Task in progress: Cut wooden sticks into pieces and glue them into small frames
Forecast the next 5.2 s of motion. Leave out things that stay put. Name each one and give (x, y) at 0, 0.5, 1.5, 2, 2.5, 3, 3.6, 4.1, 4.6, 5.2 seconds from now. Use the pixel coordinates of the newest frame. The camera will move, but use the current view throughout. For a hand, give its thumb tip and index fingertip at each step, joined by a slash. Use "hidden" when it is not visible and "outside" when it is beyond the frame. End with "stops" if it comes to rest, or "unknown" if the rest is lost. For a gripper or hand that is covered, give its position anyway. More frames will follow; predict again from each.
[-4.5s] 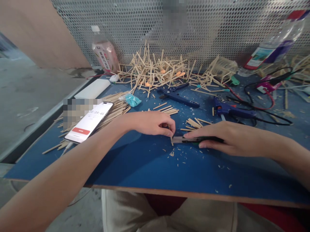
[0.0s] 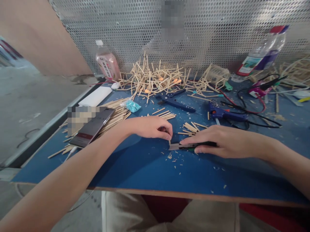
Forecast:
short wooden stick: (170, 141) (170, 140) (167, 134) stops
smartphone: (93, 127) (93, 127) (93, 127) (93, 127) (89, 127) (90, 126) (90, 127) (88, 129) stops
left hand: (171, 139)/(170, 141) (170, 139)/(170, 139) (133, 115)/(128, 111) (92, 140)/(83, 116) (92, 138)/(82, 114) (93, 136)/(83, 112) (93, 135)/(81, 114) (92, 136)/(69, 121) (91, 139)/(69, 122) (88, 138)/(71, 121)

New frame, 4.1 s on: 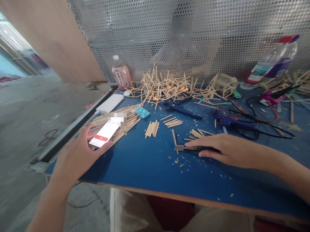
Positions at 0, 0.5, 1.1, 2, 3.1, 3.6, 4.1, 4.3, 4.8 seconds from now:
short wooden stick: (175, 140) (175, 140) (175, 140) (175, 140) (175, 144) (177, 145) stops
left hand: (109, 138)/(91, 125) (108, 141)/(92, 125) (106, 140)/(94, 125) (108, 140)/(93, 128) (185, 137)/(174, 136) (188, 136)/(174, 142) (185, 136)/(174, 143) (184, 137)/(171, 142) (184, 138)/(170, 142)

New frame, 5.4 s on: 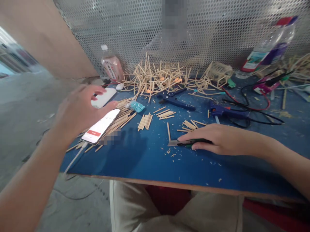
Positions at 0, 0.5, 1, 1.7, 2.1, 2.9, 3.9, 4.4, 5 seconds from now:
left hand: (117, 102)/(104, 91) (116, 123)/(102, 109) (118, 123)/(103, 109) (176, 125)/(165, 130) (172, 128)/(167, 125) (173, 133)/(167, 133) stops

